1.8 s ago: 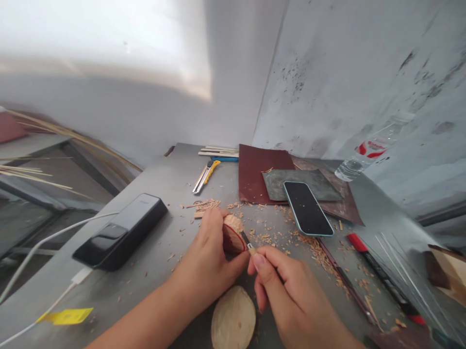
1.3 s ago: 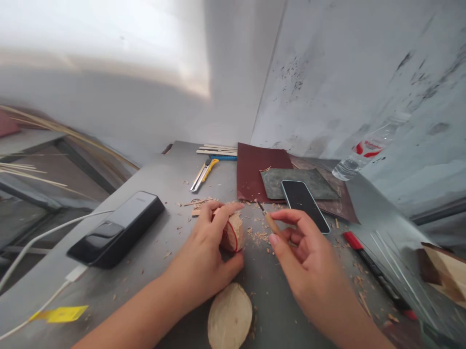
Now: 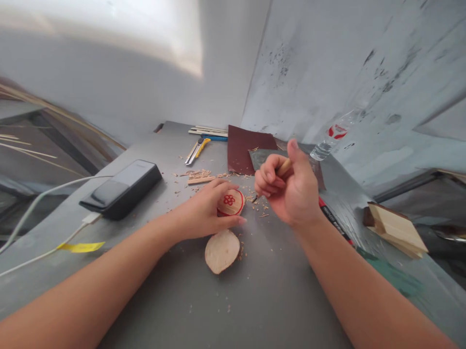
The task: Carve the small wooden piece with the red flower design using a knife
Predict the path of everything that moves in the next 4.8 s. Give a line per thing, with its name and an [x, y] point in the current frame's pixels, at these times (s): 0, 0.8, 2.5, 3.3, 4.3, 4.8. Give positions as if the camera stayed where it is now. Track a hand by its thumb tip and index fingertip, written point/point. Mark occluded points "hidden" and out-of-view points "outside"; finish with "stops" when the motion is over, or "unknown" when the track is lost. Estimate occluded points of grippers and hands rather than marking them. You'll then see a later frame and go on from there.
carving knife with wooden handle: [275, 175] [263, 181] [242, 205] [247, 198] hidden hidden
left hand: [241, 219]/[241, 191] [227, 216]/[242, 198] [227, 216]/[233, 207] [227, 215]/[241, 200] [226, 215]/[232, 208] [226, 215]/[237, 205]
right hand: [291, 128]/[274, 181] [267, 144]/[265, 182] [258, 164]/[253, 199] [270, 156]/[264, 185] [242, 177]/[243, 208] [261, 163]/[254, 195]

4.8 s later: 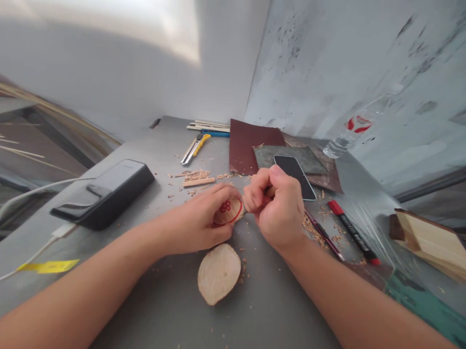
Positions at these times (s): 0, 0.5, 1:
right hand: [269, 164]/[259, 206] [253, 170]/[249, 212] [259, 166]/[255, 205]

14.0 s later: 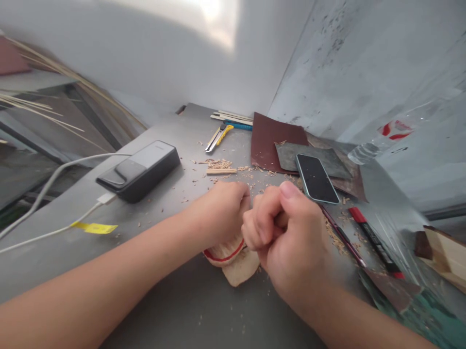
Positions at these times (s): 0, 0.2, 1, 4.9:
left hand: [241, 212]/[241, 212] [243, 210]/[247, 216] [241, 215]/[238, 215] [247, 217]/[250, 213]
right hand: [278, 179]/[270, 243] [287, 163]/[289, 230] [297, 181]/[281, 247] [267, 199]/[283, 274]

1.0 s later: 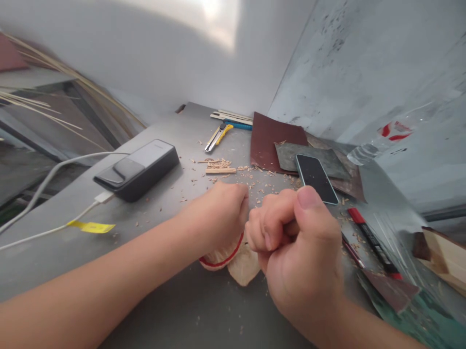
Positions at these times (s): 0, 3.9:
left hand: [240, 215]/[237, 215] [246, 216]/[249, 213]
right hand: [297, 180]/[279, 248] [266, 199]/[281, 275]

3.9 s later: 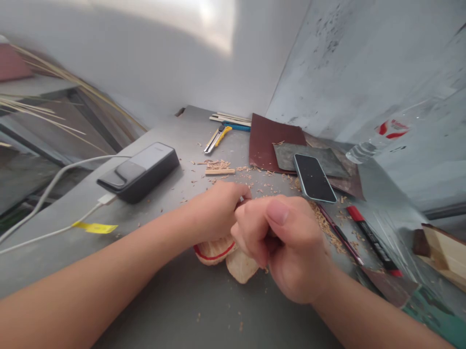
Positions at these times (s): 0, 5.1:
right hand: [258, 195]/[275, 268] [279, 178]/[275, 250]

